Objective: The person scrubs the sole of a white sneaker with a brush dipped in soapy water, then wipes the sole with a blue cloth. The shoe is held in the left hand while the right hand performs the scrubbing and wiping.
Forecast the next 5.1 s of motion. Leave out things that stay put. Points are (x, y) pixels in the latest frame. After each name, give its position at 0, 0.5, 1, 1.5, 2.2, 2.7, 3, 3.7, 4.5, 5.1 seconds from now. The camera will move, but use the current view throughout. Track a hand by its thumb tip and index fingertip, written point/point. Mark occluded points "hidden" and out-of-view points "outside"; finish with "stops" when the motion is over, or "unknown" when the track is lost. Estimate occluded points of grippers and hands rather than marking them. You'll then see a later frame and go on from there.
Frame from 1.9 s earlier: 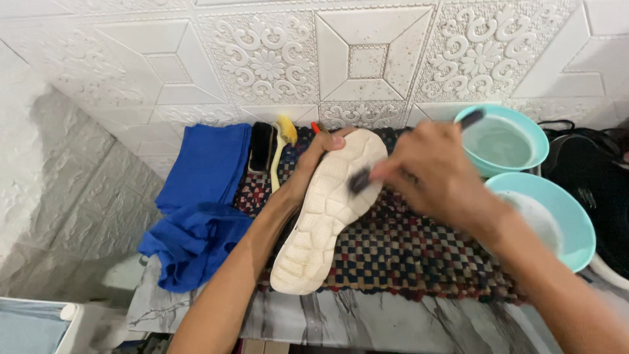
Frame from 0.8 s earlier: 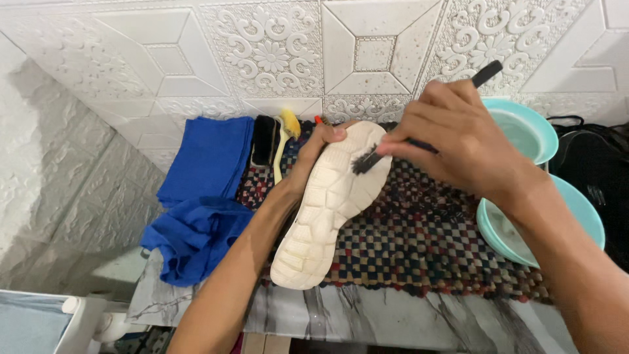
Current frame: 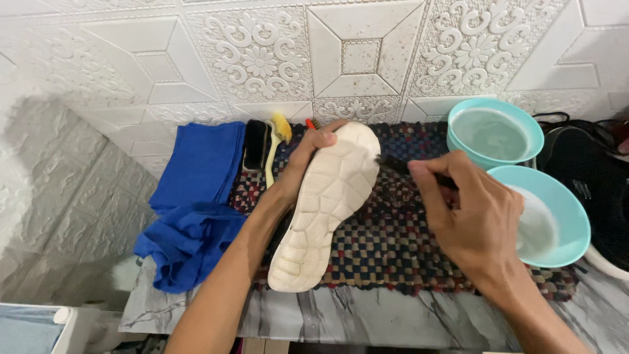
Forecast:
black long-handled scrub brush: (438, 177) (408, 140) (381, 154) (343, 177) (432, 147) (427, 146) (405, 127) (411, 138) (389, 146) (525, 99)
left hand: (333, 143)/(362, 131) (328, 136)/(360, 138) (324, 135)/(357, 134) (323, 134)/(360, 133) (315, 133)/(352, 130) (318, 135)/(352, 131) (326, 140)/(363, 138) (314, 133)/(341, 136) (319, 131)/(352, 124) (325, 154)/(355, 128)
right hand: (420, 172)/(426, 180) (369, 143)/(373, 147) (338, 165)/(333, 161) (306, 196)/(327, 196) (394, 149)/(403, 163) (386, 146)/(391, 162) (359, 142)/(366, 155) (362, 152)/(385, 173) (348, 157)/(353, 162) (522, 110)/(513, 97)

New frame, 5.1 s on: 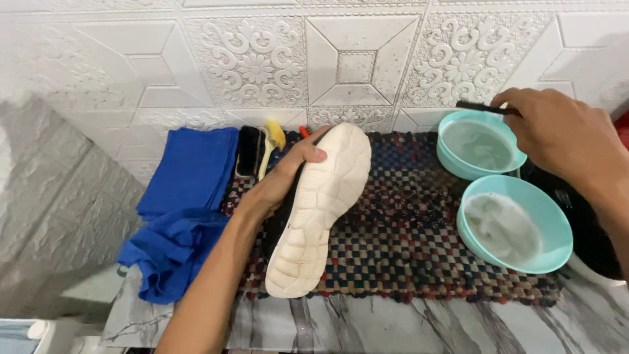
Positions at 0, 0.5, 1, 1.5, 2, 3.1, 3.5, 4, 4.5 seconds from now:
sneaker with white sole: (314, 208) (317, 202) (321, 209) (329, 218) (331, 219) (327, 210) (324, 210) (326, 215) (323, 220)
black long-handled scrub brush: (511, 112) (538, 159) (470, 188) (378, 228) (393, 233) (376, 221) (434, 210) (393, 161) (372, 198)
left hand: (324, 160)/(351, 135) (313, 146)/(348, 138) (322, 148)/(317, 155) (340, 160)/(367, 154) (344, 166)/(369, 147) (334, 155)/(362, 144) (330, 155)/(357, 138) (335, 156)/(358, 155) (335, 159)/(364, 153)
right hand: (509, 123)/(500, 110) (539, 167)/(541, 148) unknown

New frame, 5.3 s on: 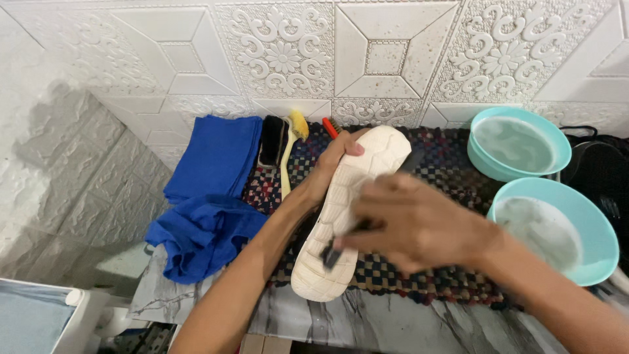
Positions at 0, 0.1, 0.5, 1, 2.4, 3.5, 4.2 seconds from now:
sneaker with white sole: (340, 211) (342, 206) (345, 206) (343, 201) (362, 192) (350, 197) (355, 193)
black long-handled scrub brush: (374, 208) (405, 157) (391, 228) (562, 130) (472, 200) (384, 158) (423, 199)
left hand: (360, 149)/(384, 151) (355, 147)/(373, 148) (351, 146)/(382, 138) (344, 138)/(377, 126) (358, 162)/(377, 112) (354, 159)/(370, 144) (352, 156)/(374, 125)
right hand: (364, 231)/(346, 235) (374, 195)/(358, 201) (388, 230)/(361, 225) (561, 144)/(552, 127) (427, 216)/(444, 210) (354, 216)/(370, 189) (369, 202)/(404, 209)

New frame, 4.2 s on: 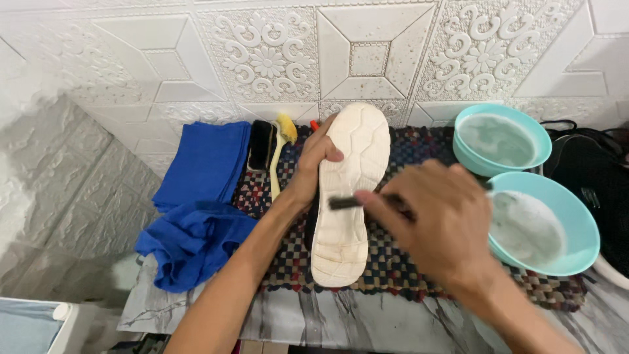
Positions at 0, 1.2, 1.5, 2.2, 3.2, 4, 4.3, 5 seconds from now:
black long-handled scrub brush: (408, 196) (378, 245) (457, 241) (402, 203) (553, 108) (568, 230) (579, 212) (378, 208)
left hand: (339, 156)/(360, 125) (340, 164)/(367, 122) (340, 162)/(367, 120) (340, 165)/(370, 124) (337, 156)/(361, 119) (323, 143)/(353, 132) (328, 143)/(357, 137) (338, 144)/(365, 137)
right hand: (356, 200)/(391, 206) (336, 241)/(371, 257) (404, 230)/(432, 243) (366, 224)/(398, 212) (549, 121)/(552, 107) (579, 240)/(580, 209) (601, 225)/(584, 204) (368, 229)/(368, 220)

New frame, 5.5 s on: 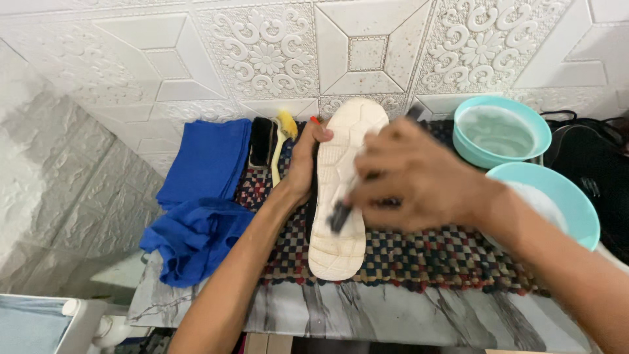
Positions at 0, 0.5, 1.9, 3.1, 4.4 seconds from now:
black long-handled scrub brush: (376, 167) (395, 163) (413, 236) (454, 216) (553, 138)
left hand: (327, 136)/(332, 146) (328, 138)/(338, 146) (323, 138)/(346, 125) (318, 132)/(321, 142) (312, 134)/(326, 131)
right hand: (355, 206)/(357, 205) (361, 209)/(357, 207) (386, 235)/(401, 253) (416, 216)/(425, 230) (555, 148)/(552, 133)

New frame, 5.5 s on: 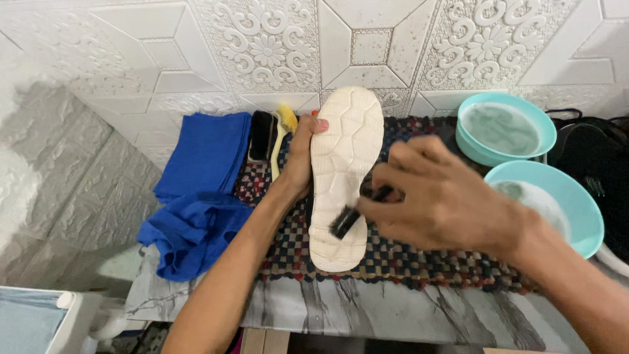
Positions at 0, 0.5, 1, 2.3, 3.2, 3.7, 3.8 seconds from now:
black long-handled scrub brush: (385, 189) (370, 197) (384, 212) (395, 254) (470, 211) (413, 189) (387, 227)
left hand: (321, 128)/(322, 135) (327, 129)/(339, 133) (325, 128)/(326, 134) (332, 130)/(346, 121) (316, 124)/(311, 135) (318, 127)/(314, 136) (321, 128)/(318, 136)
right hand: (367, 229)/(359, 224) (352, 233)/(363, 230) (369, 236)/(378, 236) (388, 270)/(370, 252) (445, 240)/(414, 223) (394, 218)/(372, 228) (387, 237)/(362, 250)

